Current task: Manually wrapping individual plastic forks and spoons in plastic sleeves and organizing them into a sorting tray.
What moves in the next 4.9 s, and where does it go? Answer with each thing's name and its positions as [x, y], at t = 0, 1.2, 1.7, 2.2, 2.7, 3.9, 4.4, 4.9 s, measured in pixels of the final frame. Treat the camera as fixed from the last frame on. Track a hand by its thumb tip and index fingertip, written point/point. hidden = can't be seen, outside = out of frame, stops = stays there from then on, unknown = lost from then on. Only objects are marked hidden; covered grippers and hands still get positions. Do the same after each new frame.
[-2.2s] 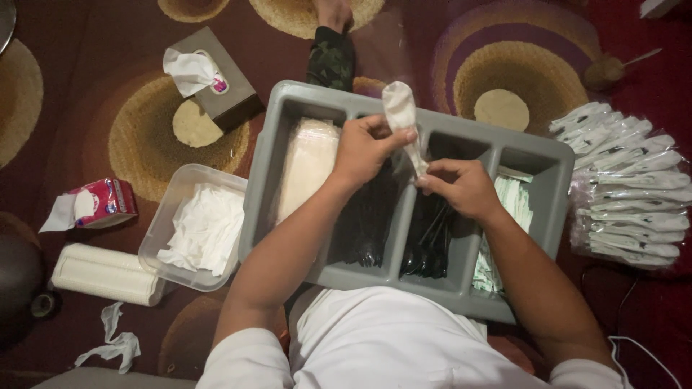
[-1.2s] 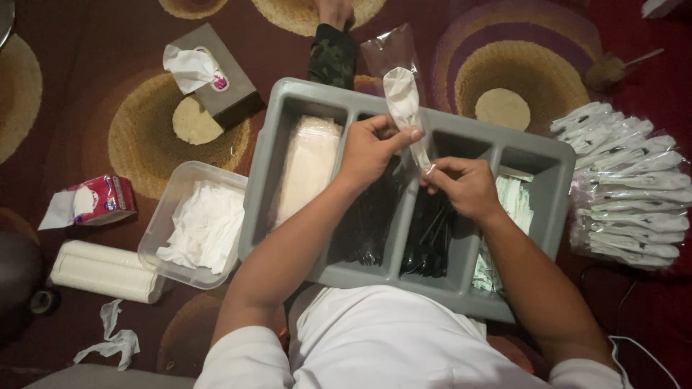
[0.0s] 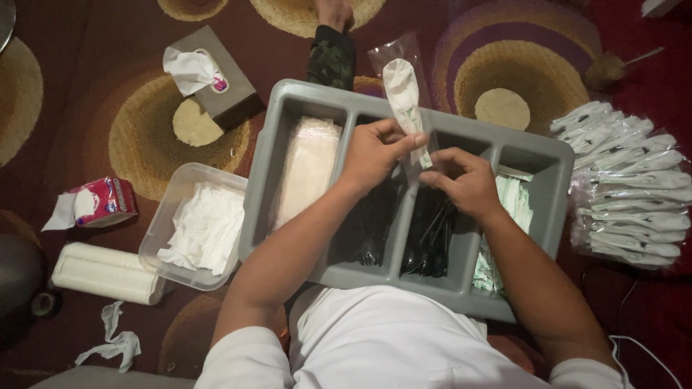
napkin-wrapped cutlery set in clear plastic sleeve: [407, 111] [432, 152] [436, 165] [427, 180] [427, 176] [428, 171] stops
left hand: [423, 141]/[414, 141] [417, 189]/[411, 180] [413, 201]/[405, 197] [407, 205]/[401, 202] [402, 204]/[403, 198] [404, 200]/[407, 193] stops
right hand: [426, 177]/[432, 164] [488, 134]/[467, 132] [488, 133]/[485, 135] [460, 149]/[455, 143] [468, 145]/[464, 132] [474, 140]/[475, 119] [463, 146]/[458, 130] [465, 144]/[460, 125]

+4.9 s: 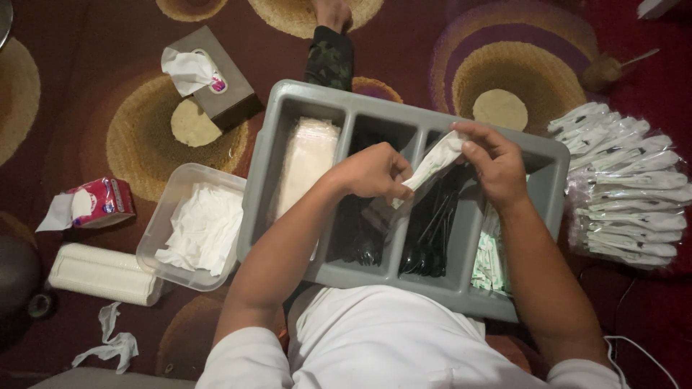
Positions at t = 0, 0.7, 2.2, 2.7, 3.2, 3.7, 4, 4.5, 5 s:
napkin-wrapped cutlery set in clear plastic sleeve: [426, 168] [425, 138] [442, 139] [442, 136] [446, 129] [446, 132] [448, 143] [449, 150] [451, 152]
left hand: [404, 197]/[408, 191] [411, 173]/[407, 168] [422, 182]/[419, 181] [425, 181]/[420, 181] [426, 180]/[421, 180] [424, 183]/[421, 182] [421, 188]/[416, 187] stops
right hand: [464, 143]/[460, 124] [469, 139]/[479, 113] [454, 157]/[450, 131] [448, 161]/[444, 132] [446, 168]/[440, 136] [462, 151]/[462, 118] [477, 140]/[480, 106] [482, 146]/[478, 113] [492, 135]/[485, 103]

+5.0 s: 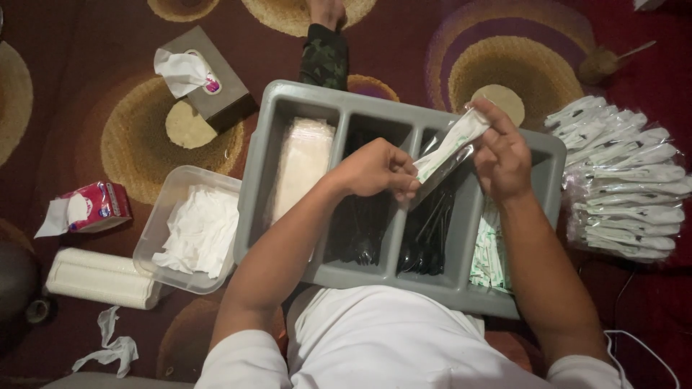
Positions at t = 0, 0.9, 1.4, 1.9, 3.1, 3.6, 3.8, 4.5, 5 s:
napkin-wrapped cutlery set in clear plastic sleeve: [447, 149] [450, 148] [450, 149] [449, 149] [447, 148] [447, 149] [447, 148] [444, 135] [444, 129]
left hand: [418, 188]/[417, 185] [420, 187]/[418, 179] [420, 156]/[416, 163] [415, 163]/[417, 169] [427, 182]/[417, 185] [427, 191]/[421, 191] [425, 190]/[420, 189] [420, 177]/[417, 176] [418, 175]/[416, 174]
right hand: [487, 131]/[480, 100] [484, 132]/[486, 94] [480, 134]/[483, 97] [482, 133]/[484, 96] [478, 133]/[483, 96] [478, 133]/[483, 96] [478, 132]/[482, 95] [478, 131]/[494, 89] [476, 133]/[481, 97]

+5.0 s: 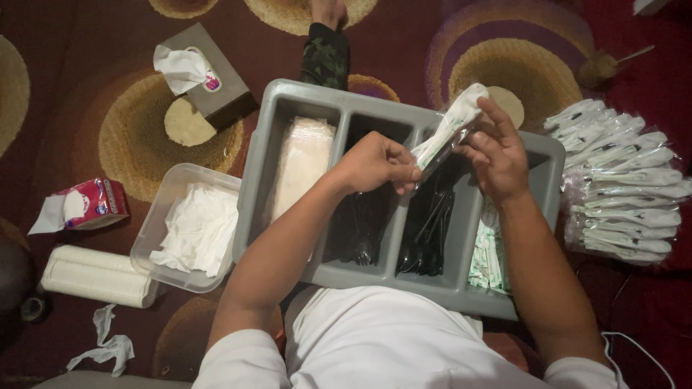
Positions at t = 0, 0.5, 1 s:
right hand: [477, 135]/[483, 99] [450, 169]/[442, 133] [448, 179]/[436, 138]

